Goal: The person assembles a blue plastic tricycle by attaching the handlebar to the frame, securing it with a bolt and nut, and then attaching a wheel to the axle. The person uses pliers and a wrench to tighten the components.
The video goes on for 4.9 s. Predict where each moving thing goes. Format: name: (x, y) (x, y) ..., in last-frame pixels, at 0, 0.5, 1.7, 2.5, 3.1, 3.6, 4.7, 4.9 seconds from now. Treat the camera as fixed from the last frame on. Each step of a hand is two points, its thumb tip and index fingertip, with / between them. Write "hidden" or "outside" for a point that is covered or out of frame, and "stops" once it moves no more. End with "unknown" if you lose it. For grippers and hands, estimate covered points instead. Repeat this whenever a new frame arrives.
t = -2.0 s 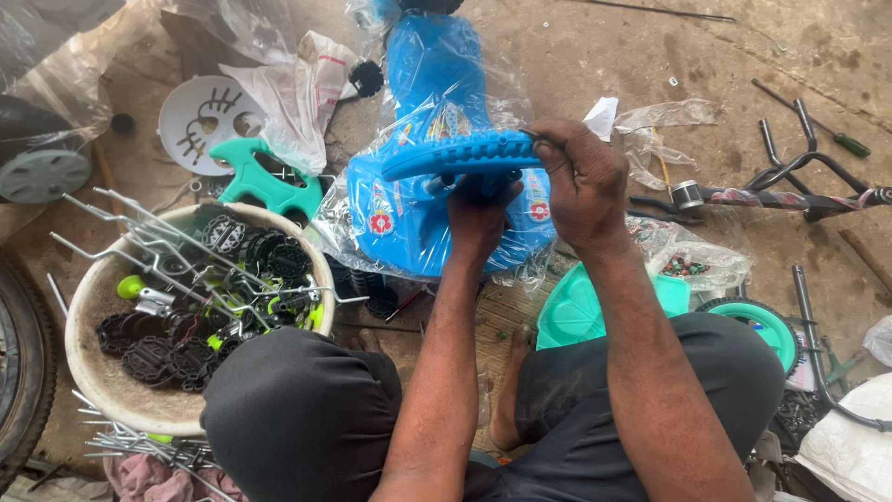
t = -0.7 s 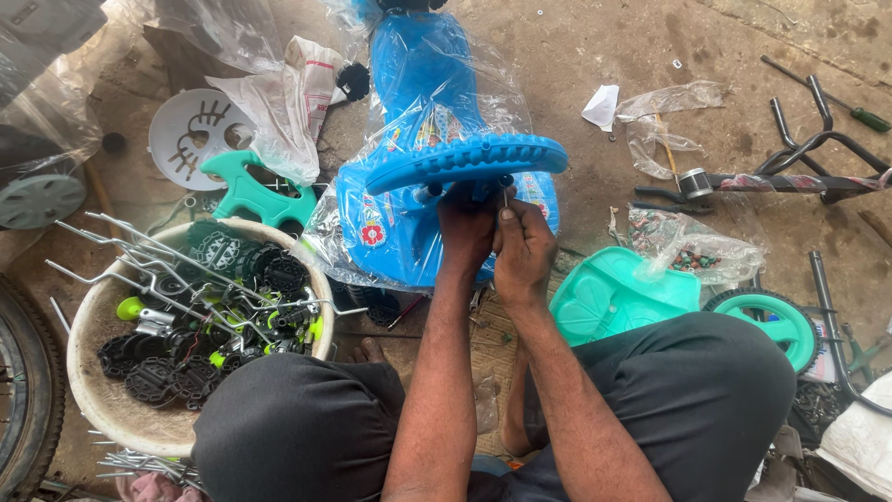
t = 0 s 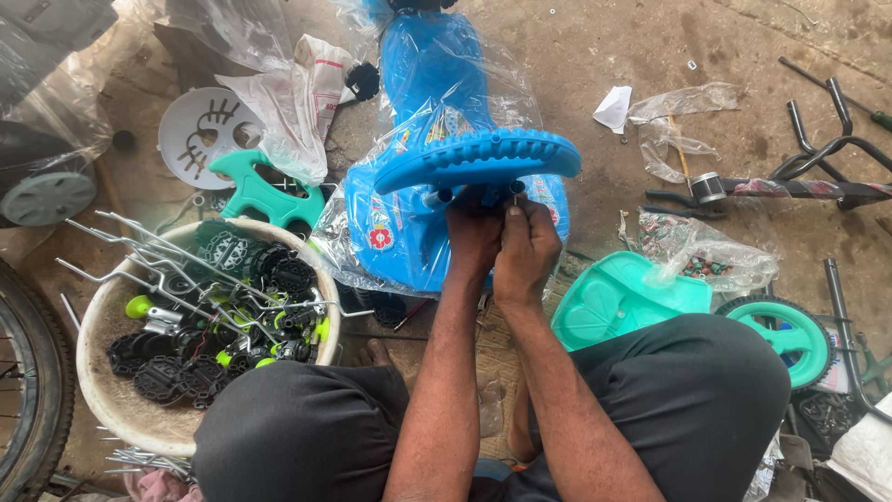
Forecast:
blue plastic tricycle backrest: (477, 162) (474, 170) (474, 178) (470, 167) (464, 182) (457, 193) (470, 181) (465, 185)
left hand: (515, 197)/(509, 188) (513, 199)/(505, 189) (501, 212)/(503, 196) (501, 204)/(499, 190) (497, 212)/(495, 204) (502, 211)/(492, 205) (456, 194)/(489, 169) (474, 196)/(476, 194)
right hand: (515, 211)/(504, 211) (508, 207)/(517, 172) (501, 208)/(504, 182) (509, 209)/(506, 210) (502, 217)/(509, 221) (504, 225)/(507, 223) (499, 221)/(502, 216) (500, 219)/(501, 215)

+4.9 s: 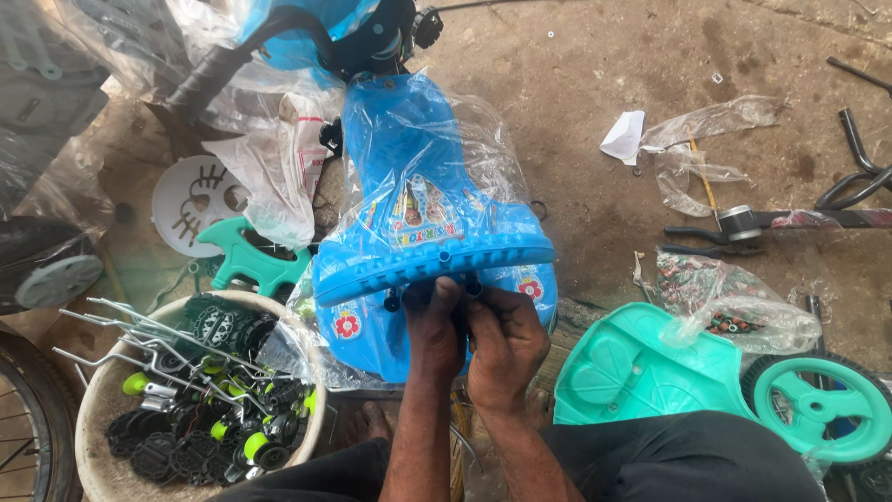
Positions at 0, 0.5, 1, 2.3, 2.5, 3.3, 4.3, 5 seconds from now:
blue plastic tricycle backrest: (435, 269) (428, 268) (430, 285) (489, 313) (478, 298) (488, 305) (502, 305) (501, 315)
left hand: (443, 286)/(452, 275) (452, 275)/(463, 276) (459, 356)/(455, 329) (554, 331)/(484, 294) (541, 311)/(470, 266) (558, 312)/(483, 294) (567, 318)/(492, 293) (555, 338)/(494, 310)
right hand: (479, 305)/(480, 299) (477, 305)/(487, 284) (464, 319)/(471, 261) (487, 328)/(471, 331) (484, 328)/(470, 321) (485, 333)/(481, 319) (486, 336)/(479, 322) (488, 336)/(478, 327)

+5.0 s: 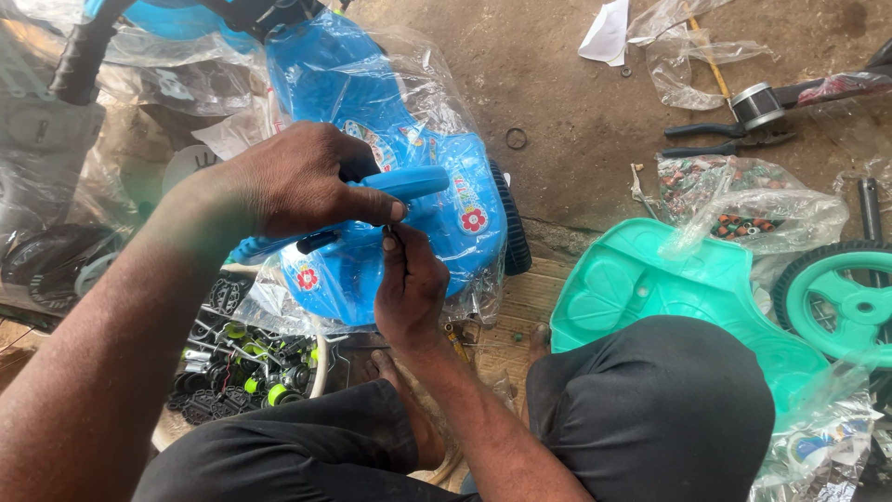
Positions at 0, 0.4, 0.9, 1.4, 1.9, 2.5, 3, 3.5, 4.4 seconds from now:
blue plastic tricycle backrest: (355, 202) (366, 203) (383, 207) (381, 168) (232, 103) (323, 350) (307, 356) (312, 350) (318, 309)
long thin metal bolt: (387, 229) (394, 223) (401, 216) (408, 210) (384, 245) (368, 274) (349, 310) (352, 313) (354, 282)
left hand: (407, 216)/(367, 203) (395, 223)/(358, 214) (392, 224)/(368, 202) (368, 187)/(368, 172) (218, 144)/(211, 85) (260, 354)/(288, 322) (250, 360)/(304, 308) (253, 352)/(310, 311) (256, 304)/(311, 266)
right hand: (392, 237)/(385, 231) (395, 232)/(385, 237) (408, 217)/(415, 232) (407, 233)/(407, 235) (414, 276)/(407, 270) (478, 292)/(469, 263) (368, 334)/(362, 303) (371, 332)/(363, 305) (372, 300)/(368, 279)

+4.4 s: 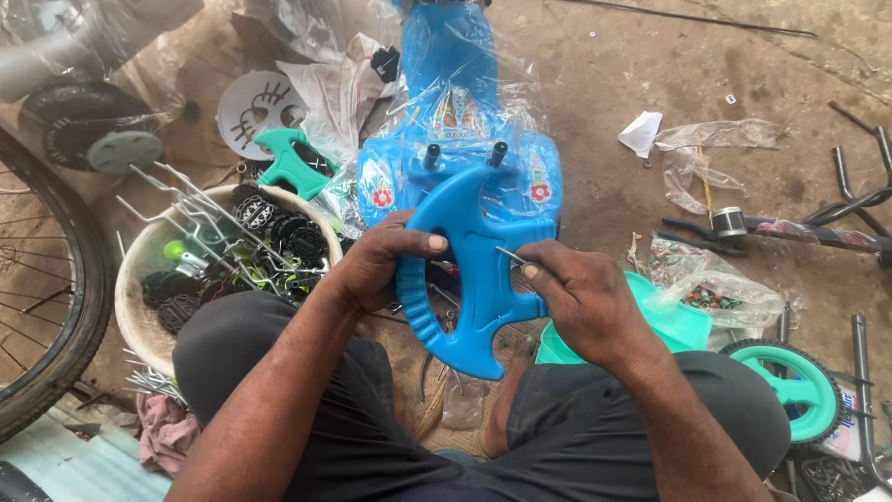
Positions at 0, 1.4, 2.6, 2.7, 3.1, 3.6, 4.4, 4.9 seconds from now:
blue plastic tricycle backrest: (471, 265) (448, 288) (445, 265) (448, 277) (442, 266) (431, 278) (431, 289) (425, 194)
left hand: (436, 242)/(464, 232) (436, 300)/(441, 277) (438, 301)/(440, 252) (447, 329)/(437, 258) (420, 307)/(423, 257) (424, 308)/(415, 264) (424, 281)/(408, 256) (400, 114)/(404, 92)
right hand: (528, 272)/(519, 257) (496, 309)/(486, 273) (466, 276)/(465, 268) (469, 283)/(471, 279) (459, 295)/(456, 283) (444, 298)/(445, 293) (487, 255)/(481, 248) (434, 321)/(457, 298)

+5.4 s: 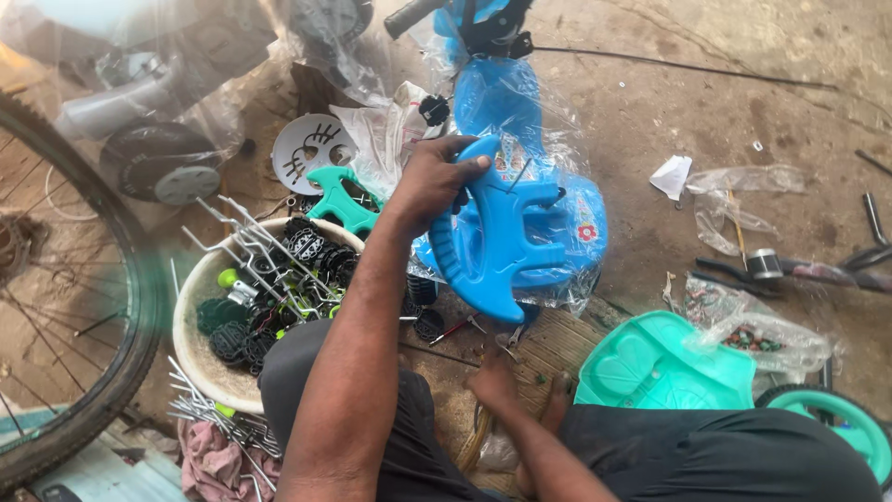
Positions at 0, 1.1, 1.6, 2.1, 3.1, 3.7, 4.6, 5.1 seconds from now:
blue plastic tricycle backrest: (488, 234) (504, 228) (558, 227) (550, 214) (593, 137) (587, 173) (576, 187) (580, 190)
long thin metal bolt: (520, 174) (529, 175) (588, 170) (579, 164) hidden hidden hidden hidden
gray metal pliers: hidden hidden (637, 166) (636, 148) (683, 190) (632, 254) (614, 250) (603, 237)
left hand: (485, 159)/(482, 143) (500, 158)/(495, 154) (556, 156)/(545, 155) (552, 145)/(545, 145) (573, 152)/(558, 109) (587, 213)/(598, 170) (566, 220)/(579, 180) (569, 215)/(571, 173)
right hand: (469, 377)/(487, 329) (542, 328)/(529, 340) (604, 166)/(618, 142) (598, 149)/(603, 144) (679, 175)/(654, 144) (609, 221)/(594, 208) (599, 224)/(585, 203) (591, 226)/(578, 205)

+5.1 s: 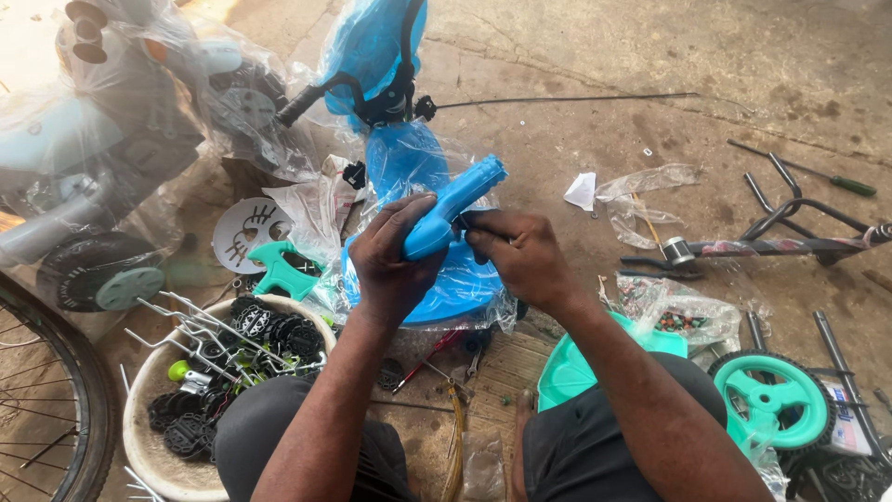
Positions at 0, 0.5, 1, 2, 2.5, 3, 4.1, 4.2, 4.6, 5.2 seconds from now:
blue plastic tricycle backrest: (449, 209) (452, 211) (451, 211) (440, 203) (381, 187) (434, 243) (419, 248) (416, 247) (413, 244) (427, 216)
gray metal pliers: (488, 244) hidden hidden (496, 216) (507, 278) (517, 336) (502, 203) (483, 192) (518, 111) (598, 175)
left hand: (442, 230)/(429, 197) (446, 231)/(433, 200) (444, 235)/(435, 203) (438, 217)/(423, 197) (340, 164)/(334, 167) (392, 203)/(389, 201) (385, 212)/(385, 209) (385, 211)/(385, 210) (384, 212)/(382, 213) (415, 238)/(402, 210)
right hand: (470, 236)/(458, 222) (466, 235)/(455, 233) (464, 236)/(457, 237) (482, 228)/(480, 208) (483, 446)/(473, 434) (520, 398)/(518, 318) (501, 270)/(515, 195) (492, 252)/(485, 186) (491, 191)/(490, 128) (535, 223)/(559, 171)

